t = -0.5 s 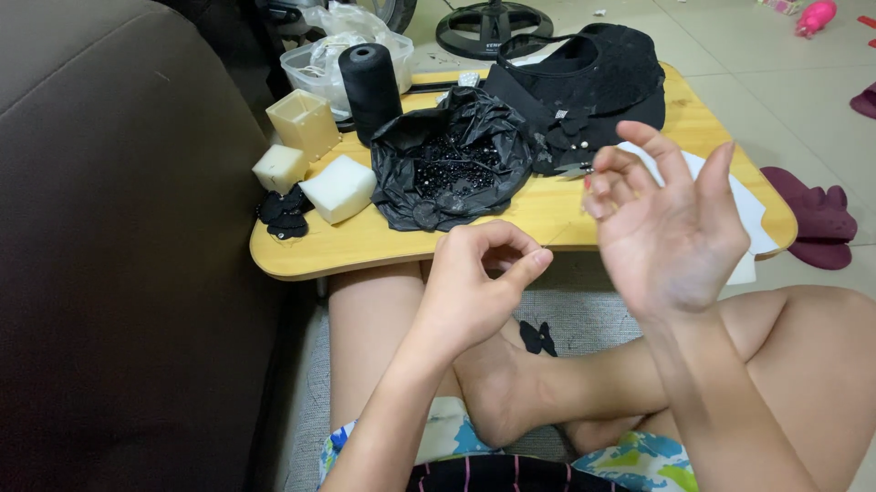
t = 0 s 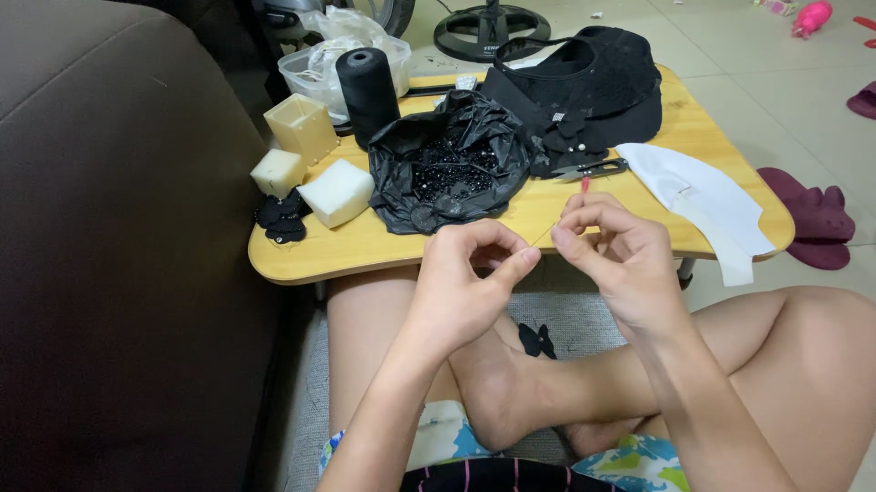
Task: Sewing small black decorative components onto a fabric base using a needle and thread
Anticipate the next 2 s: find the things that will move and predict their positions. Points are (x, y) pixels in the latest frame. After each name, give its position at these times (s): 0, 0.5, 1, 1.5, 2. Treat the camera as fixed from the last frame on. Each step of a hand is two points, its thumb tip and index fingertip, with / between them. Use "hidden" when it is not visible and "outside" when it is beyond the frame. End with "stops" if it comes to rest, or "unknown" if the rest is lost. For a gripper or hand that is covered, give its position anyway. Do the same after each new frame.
threaded sewing needle: (542, 236) (461, 204) (452, 210) (464, 215) (469, 216)
black fabric butterfly: (538, 340) (538, 340) (530, 335) (563, 276) (603, 162)
left hand: (531, 260)/(532, 261) (449, 224)/(455, 225) (438, 224)/(447, 232) (453, 228)/(461, 235) (458, 228)/(464, 237)
right hand: (548, 236)/(553, 232) (597, 291)/(591, 279) (530, 352)/(525, 332) (564, 285)/(562, 263) (657, 162)/(657, 172)

